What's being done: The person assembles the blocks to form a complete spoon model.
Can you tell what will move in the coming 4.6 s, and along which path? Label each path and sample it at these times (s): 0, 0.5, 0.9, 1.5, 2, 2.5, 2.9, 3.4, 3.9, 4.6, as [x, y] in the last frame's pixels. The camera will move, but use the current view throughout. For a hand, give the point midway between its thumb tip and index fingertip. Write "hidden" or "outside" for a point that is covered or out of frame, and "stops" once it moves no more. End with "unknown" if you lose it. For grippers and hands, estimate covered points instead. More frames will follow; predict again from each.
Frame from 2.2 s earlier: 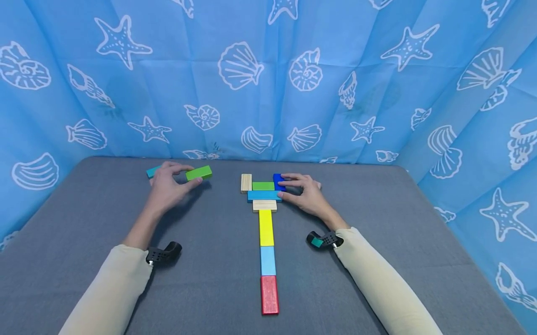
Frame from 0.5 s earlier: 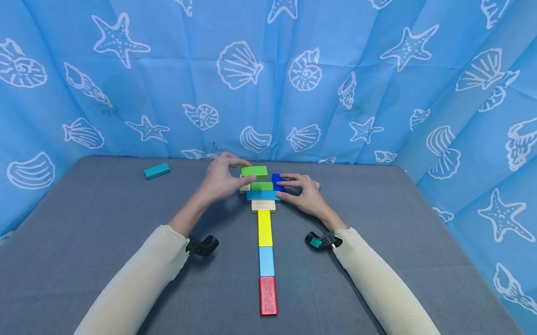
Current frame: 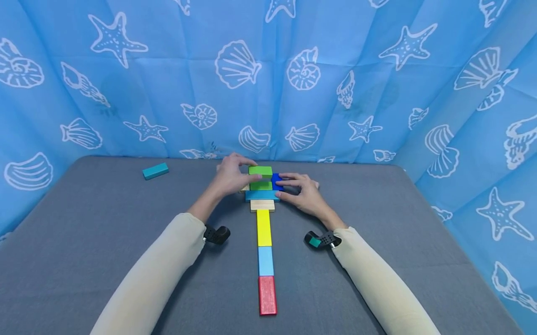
left hand: [265, 171] [266, 172] [265, 175] [264, 177] [263, 174] [252, 172] [234, 171] [216, 169] [207, 166] [172, 162]

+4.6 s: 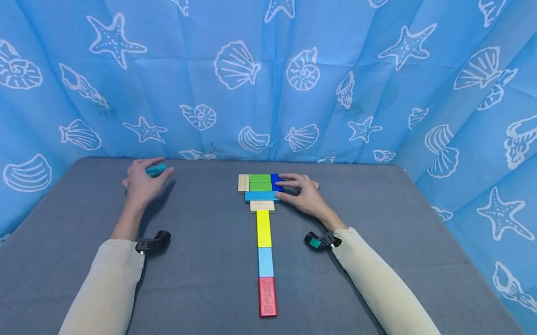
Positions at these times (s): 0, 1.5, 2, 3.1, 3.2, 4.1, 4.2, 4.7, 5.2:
teal wooden block: [155, 170] [155, 171] [158, 173] [161, 174] [161, 173] [183, 158] [188, 158] [206, 157] [227, 159]
left hand: [172, 163] [157, 170] [159, 173] [161, 174] [161, 173] [184, 159] [189, 158] [208, 158] [230, 160]

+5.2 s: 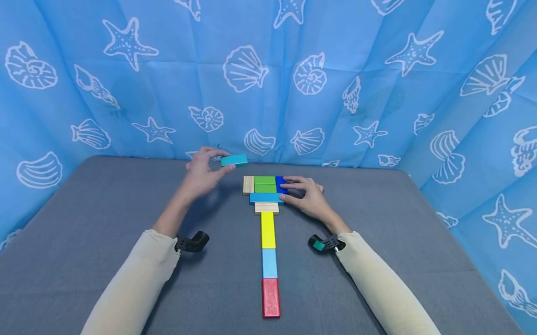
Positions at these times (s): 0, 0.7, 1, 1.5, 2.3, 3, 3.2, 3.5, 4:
teal wooden block: [234, 160] [262, 166] [265, 169] stops
left hand: [236, 161] [264, 165] [268, 168] [267, 168] [267, 170] [266, 168] [262, 167] [243, 165] [215, 168]

